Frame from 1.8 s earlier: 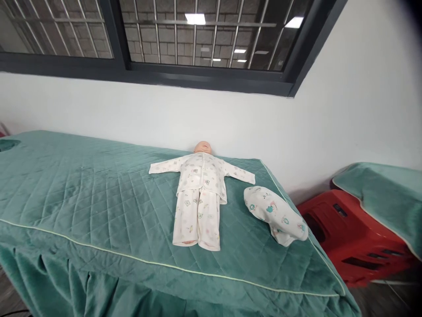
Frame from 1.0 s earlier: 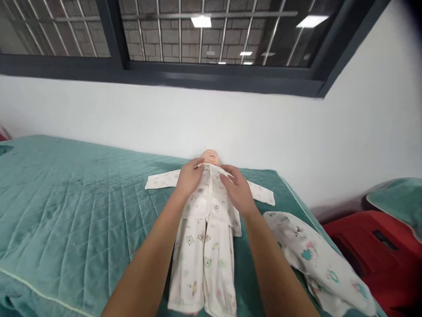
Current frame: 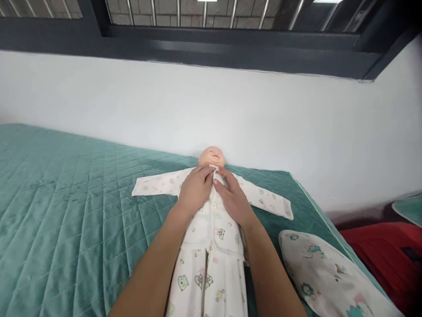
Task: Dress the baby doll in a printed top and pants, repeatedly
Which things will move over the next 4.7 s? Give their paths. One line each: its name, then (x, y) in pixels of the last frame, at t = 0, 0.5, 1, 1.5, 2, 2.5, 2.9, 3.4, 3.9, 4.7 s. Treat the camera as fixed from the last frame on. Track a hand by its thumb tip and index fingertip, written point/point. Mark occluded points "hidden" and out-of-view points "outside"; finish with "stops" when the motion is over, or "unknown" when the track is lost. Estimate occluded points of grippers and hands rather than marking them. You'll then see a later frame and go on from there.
white printed baby top: (212, 209) (212, 210) (212, 209) (212, 210) (211, 209) (210, 208) (210, 189) (210, 187) (210, 187) (208, 192)
left hand: (211, 173)/(219, 170) (216, 179)/(221, 185) (219, 183)/(218, 186) (221, 195)/(216, 206) (213, 208)/(215, 206) (214, 205)/(211, 205) (179, 170)/(180, 174) (167, 176)/(167, 178) (182, 178)/(186, 170) (162, 179)/(167, 172)
right hand: (215, 180)/(215, 171) (219, 186)/(222, 181) (221, 186)/(224, 183) (219, 197)/(222, 172) (214, 205)/(217, 173) (213, 203)/(212, 194) (253, 178)/(246, 178) (252, 184)/(253, 185) (238, 187)/(238, 179) (258, 189)/(250, 188)

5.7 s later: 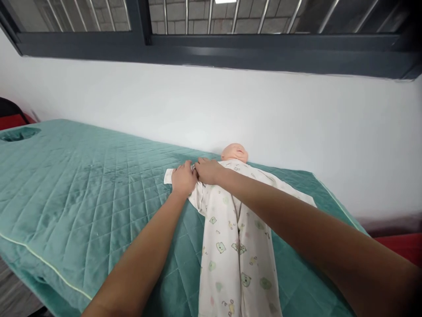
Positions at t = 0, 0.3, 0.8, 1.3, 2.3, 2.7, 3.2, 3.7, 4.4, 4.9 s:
baby doll with white cloth body: (235, 188) (236, 190) (244, 188) (242, 192) (239, 187) (239, 187) (239, 187) (232, 184) (225, 184) (224, 180)
white printed baby top: (200, 195) (200, 197) (205, 197) (204, 200) (322, 212) (344, 211) (385, 227) (389, 221) (370, 224) (364, 222)
left hand: (195, 168)/(191, 163) (192, 168)/(194, 162) (185, 176)/(192, 167) (191, 173)/(194, 164) (189, 174)/(191, 166) (199, 178)/(200, 166) (274, 188)/(271, 185) (260, 186)/(261, 183) (270, 184)/(269, 179) (266, 176)/(267, 173)
right hand: (197, 174)/(196, 169) (197, 175)/(196, 169) (212, 167)/(210, 164) (200, 172)/(198, 168) (281, 183)/(269, 175) (277, 182)/(272, 177) (279, 183)/(271, 181) (288, 184)/(280, 185) (286, 186)/(279, 186) (286, 185)/(282, 184)

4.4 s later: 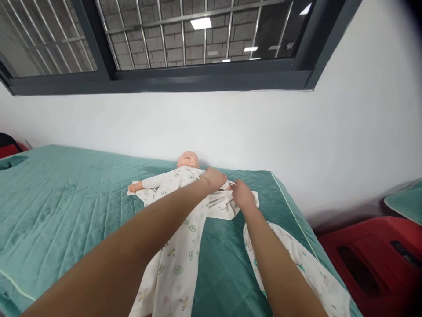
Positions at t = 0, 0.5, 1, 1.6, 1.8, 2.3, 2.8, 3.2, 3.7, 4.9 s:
white printed baby pants: (173, 258) (173, 258) (173, 258) (173, 258) (173, 258) (173, 258) (170, 234) (168, 237) (167, 240) (168, 252)
left hand: (220, 184)/(222, 180) (214, 178)/(217, 175) (217, 185)/(216, 176) (162, 181)/(168, 175) (163, 179)/(168, 174) (172, 171)/(178, 169) (176, 178)/(176, 173) (175, 179)/(173, 181) (170, 182)/(172, 185) (162, 212)/(157, 214)
right hand: (236, 185)/(233, 186) (236, 184)/(236, 184) (228, 185)/(232, 186) (224, 193)/(218, 176) (217, 193)/(211, 175) (203, 185)/(202, 176) (185, 182)/(193, 171) (183, 184)/(190, 174) (182, 185)/(185, 186) (194, 199)/(189, 200)

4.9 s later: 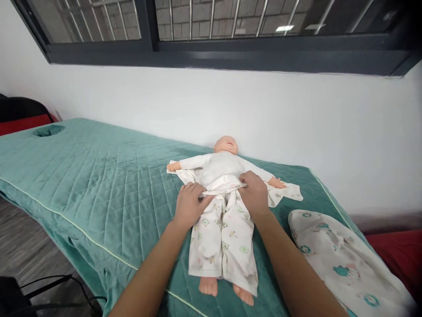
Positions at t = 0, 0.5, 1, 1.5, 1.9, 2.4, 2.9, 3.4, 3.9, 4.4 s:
white printed baby pants: (223, 232) (221, 234) (220, 237) (224, 232) (226, 220) (224, 228) (223, 233) (223, 239) (221, 241) (215, 274)
left hand: (212, 194)/(205, 195) (206, 194)/(206, 189) (203, 196)/(207, 191) (211, 188)/(212, 184) (217, 179)/(217, 176) (212, 207)/(212, 207) (216, 205)/(212, 200) (209, 235)/(205, 240) (214, 271)/(210, 239) (201, 284)/(192, 277)
right hand: (244, 186)/(241, 186) (244, 205)/(241, 206) (236, 215)/(239, 218) (239, 201)/(244, 197) (236, 200)/(246, 188) (237, 204)/(243, 195) (241, 230)/(244, 238) (241, 228)/(245, 234) (229, 288)/(237, 258) (232, 310)/(235, 287)

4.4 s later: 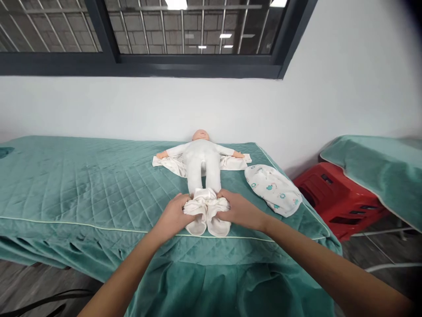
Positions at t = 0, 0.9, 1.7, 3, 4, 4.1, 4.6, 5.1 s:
baby doll with white cloth body: (202, 156) (202, 156) (202, 156) (202, 156) (192, 145) (176, 142) (129, 145) (129, 145)
white printed baby top: (230, 163) (230, 163) (230, 163) (230, 163) (230, 163) (230, 163) (230, 163) (204, 163)
white printed baby pants: (206, 210) (216, 228) (214, 268) (163, 199) (170, 201) (170, 201) (170, 201) (165, 196)
left hand: (199, 212)/(193, 211) (161, 181)/(165, 164) (169, 222)/(168, 198) (169, 167)/(163, 160) (190, 145)/(192, 151) (174, 143)/(177, 149) (125, 148)/(126, 155) (161, 180)/(158, 179)
right hand: (217, 214)/(217, 205) (232, 180)/(241, 184) unknown

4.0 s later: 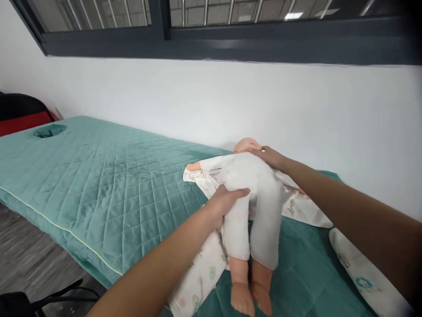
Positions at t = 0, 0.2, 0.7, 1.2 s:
baby doll with white cloth body: (249, 178) (222, 166) (157, 153) (158, 159)
white printed baby top: (293, 200) (293, 200) (293, 200) (250, 191)
white printed baby pants: (201, 275) (201, 275) (201, 275) (193, 260)
left hand: (251, 183)/(244, 182) (223, 171)/(222, 175) (153, 157)/(153, 163) (192, 228)/(186, 218)
right hand: (246, 148)/(246, 153) (229, 141)/(236, 143) (177, 134)/(187, 135) (239, 169)/(244, 172)

